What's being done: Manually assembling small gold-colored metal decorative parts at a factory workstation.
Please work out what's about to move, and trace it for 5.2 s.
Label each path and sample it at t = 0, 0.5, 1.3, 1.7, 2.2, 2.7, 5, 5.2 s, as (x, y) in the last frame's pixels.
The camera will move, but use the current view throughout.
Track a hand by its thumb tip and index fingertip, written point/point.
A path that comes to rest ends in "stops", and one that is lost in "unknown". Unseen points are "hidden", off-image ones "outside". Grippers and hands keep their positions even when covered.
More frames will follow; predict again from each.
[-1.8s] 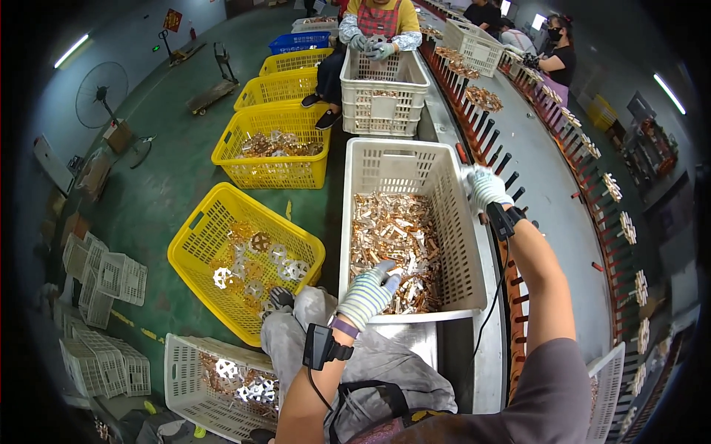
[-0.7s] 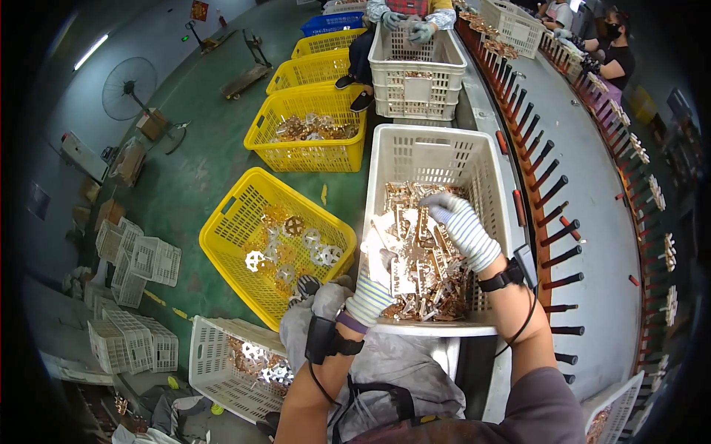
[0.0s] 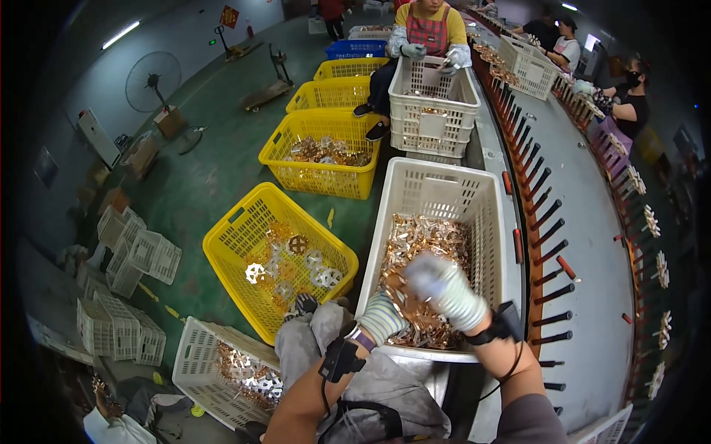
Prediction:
round copper-colored disc holding small parts: (407, 295) (417, 304) (422, 296) (422, 301) (417, 292) (424, 298) (413, 290) (405, 295)
left hand: (415, 301)/(416, 295) (411, 307)/(412, 305) (417, 305)/(408, 304) (417, 307)/(415, 302) (413, 304)/(410, 298) (416, 312)/(411, 309) (407, 311)/(407, 294) (405, 312)/(408, 291)
right hand: (430, 269)/(426, 264) (407, 278)/(404, 273) (437, 248)/(429, 246) (415, 267)/(413, 265) (420, 258)/(413, 257) (411, 268)/(406, 259) (441, 249)/(437, 251) (424, 253)/(425, 246)

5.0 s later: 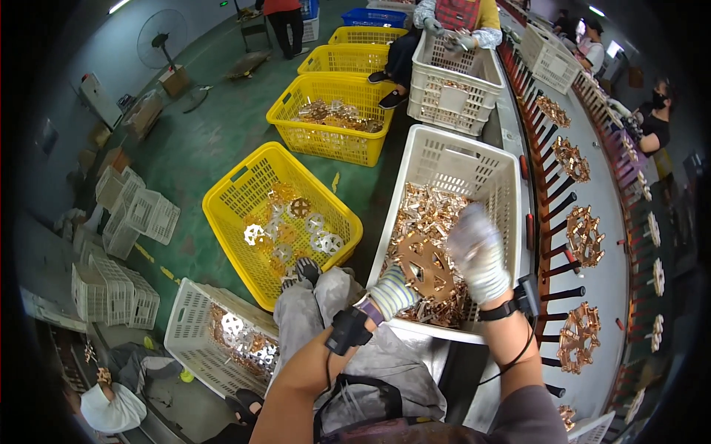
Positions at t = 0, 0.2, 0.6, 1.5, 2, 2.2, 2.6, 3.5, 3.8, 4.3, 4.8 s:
round copper-colored disc holding small parts: (425, 265) (420, 271) (231, 223) hidden hidden hidden hidden hidden hidden hidden hidden
round copper-colored disc holding small parts: (567, 417) (567, 417) (567, 417) (555, 337) (626, 282) (409, 361) (415, 277) (450, 260) (437, 244) (445, 264) (432, 259)
left hand: (418, 288)/(418, 269) (420, 289)/(422, 266) (344, 242)/(361, 230) (387, 317)/(389, 294) (394, 322)/(394, 286) (411, 302)/(407, 256) (419, 275)/(427, 255) (432, 276)/(419, 273) (435, 265)/(435, 252) (423, 273)/(415, 270) (424, 270)/(433, 255)
right hand: (473, 220)/(466, 223) (446, 225)/(444, 218) (423, 249)/(427, 236) (576, 343)/(569, 347) (635, 279)/(628, 265) (462, 281)/(451, 258) (423, 240)/(423, 224) (430, 242)/(429, 237) (472, 210)/(473, 213) (432, 243)/(432, 244) (455, 220)/(448, 221)

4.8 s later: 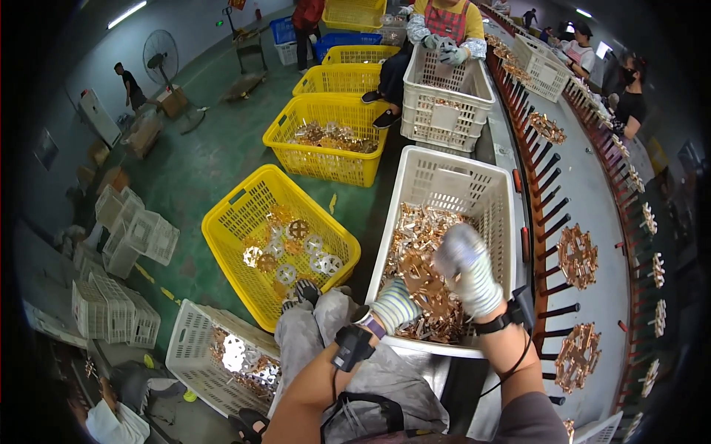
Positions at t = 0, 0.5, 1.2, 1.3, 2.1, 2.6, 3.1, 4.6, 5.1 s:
round copper-colored disc holding small parts: (428, 282) (427, 304) (431, 297) (434, 298) (418, 277) (428, 278) (427, 276) hidden hidden
left hand: (423, 291)/(431, 276) (428, 297)/(425, 284) (413, 301)/(420, 292) (420, 301)/(424, 292) (416, 289)/(420, 281) (424, 299)/(424, 287) (423, 299)/(420, 291) (421, 312)/(415, 294) (417, 309)/(415, 290)
right hand: (447, 245)/(442, 246) (410, 291)/(408, 277) (420, 259)/(417, 252) (425, 259)/(423, 255) (457, 227)/(442, 228) (482, 219)/(473, 218) (489, 216)/(479, 213) (435, 238)/(431, 232) (585, 346)/(589, 332)

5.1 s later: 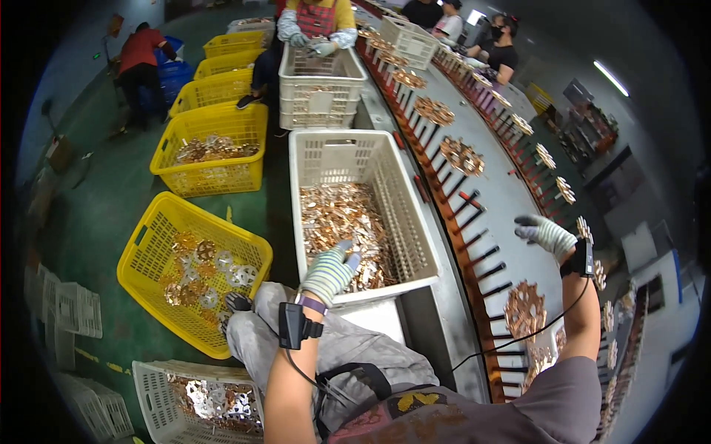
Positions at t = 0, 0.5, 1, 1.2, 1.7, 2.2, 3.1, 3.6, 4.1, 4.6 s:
round copper-colored disc holding small parts: (526, 311) (527, 262) (432, 201) (364, 229) (350, 223) (365, 239) (349, 242) (355, 240) (356, 240) (370, 236)
left hand: (357, 254)/(347, 242) (362, 257)/(352, 246) (366, 254)/(350, 229) (352, 253)/(344, 226) (366, 220)/(362, 200) (391, 225)/(389, 209) (359, 259)/(354, 246) (360, 249)/(348, 252) (359, 250)/(351, 246) (358, 252)/(354, 246)
right hand: (517, 230)/(514, 221) (533, 234)/(525, 242) (435, 164)/(427, 170) (353, 181)/(347, 196) (367, 163)/(356, 183) (347, 213)/(343, 212) (375, 164)/(374, 171) (339, 218)/(336, 218) (338, 218)/(337, 213) (348, 206)/(345, 202)

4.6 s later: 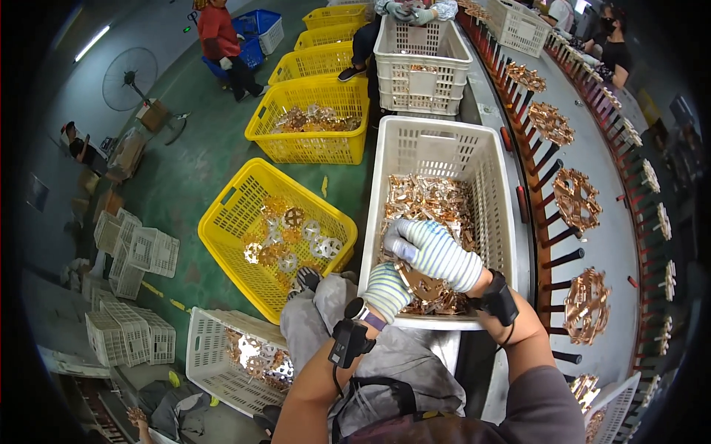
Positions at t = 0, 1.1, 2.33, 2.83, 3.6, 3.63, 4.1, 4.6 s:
round copper-colored disc holding small parts: (422, 272) (409, 271) (353, 273) hidden hidden hidden hidden hidden
round copper-colored disc holding small parts: hidden hidden hidden (562, 437) (568, 370) (567, 373) (410, 434) (391, 299)
left hand: (411, 278)/(409, 271) (407, 278)/(395, 278) (373, 279)/(377, 258) (393, 300)/(386, 275) (391, 305)/(388, 284) (389, 308)/(386, 287) (385, 339)/(367, 291) (403, 298)/(401, 288)
right hand: (389, 248)/(391, 238) (382, 245)/(383, 243) (418, 211)/(418, 205) (386, 221)/(386, 211) (583, 337)/(585, 311) (585, 340)/(585, 314) (474, 278)/(467, 259) (377, 271)/(376, 261)

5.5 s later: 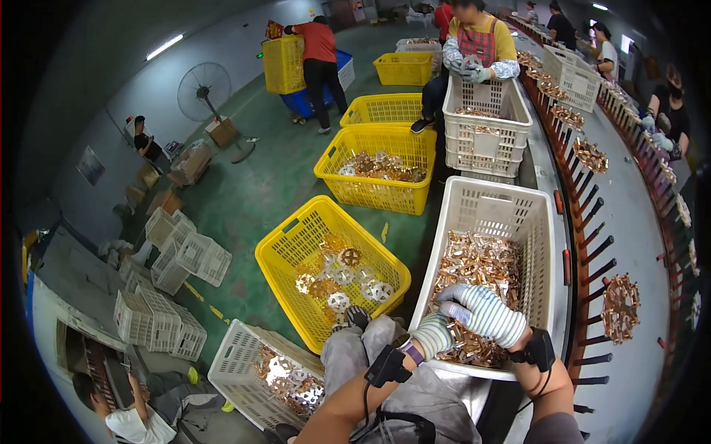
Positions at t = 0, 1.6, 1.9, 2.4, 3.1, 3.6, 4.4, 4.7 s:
round copper-colored disc holding small parts: (459, 324) (470, 305) (472, 313) (468, 313) (469, 316) (478, 307) (467, 299) (479, 310)
left hand: (462, 332)/(465, 321) (471, 322)/(477, 308) (465, 327)/(459, 315) (459, 324)/(453, 323) (466, 331)/(463, 324) (458, 323)/(455, 324) (464, 307)/(470, 298) (474, 326)/(472, 319)
right hand: (455, 308)/(452, 301) (488, 273)/(480, 270) (466, 291)/(462, 286) (462, 288)/(463, 283) (460, 291)/(461, 287) (506, 255)/(499, 252) (485, 269)/(482, 269) (473, 286)/(471, 282)

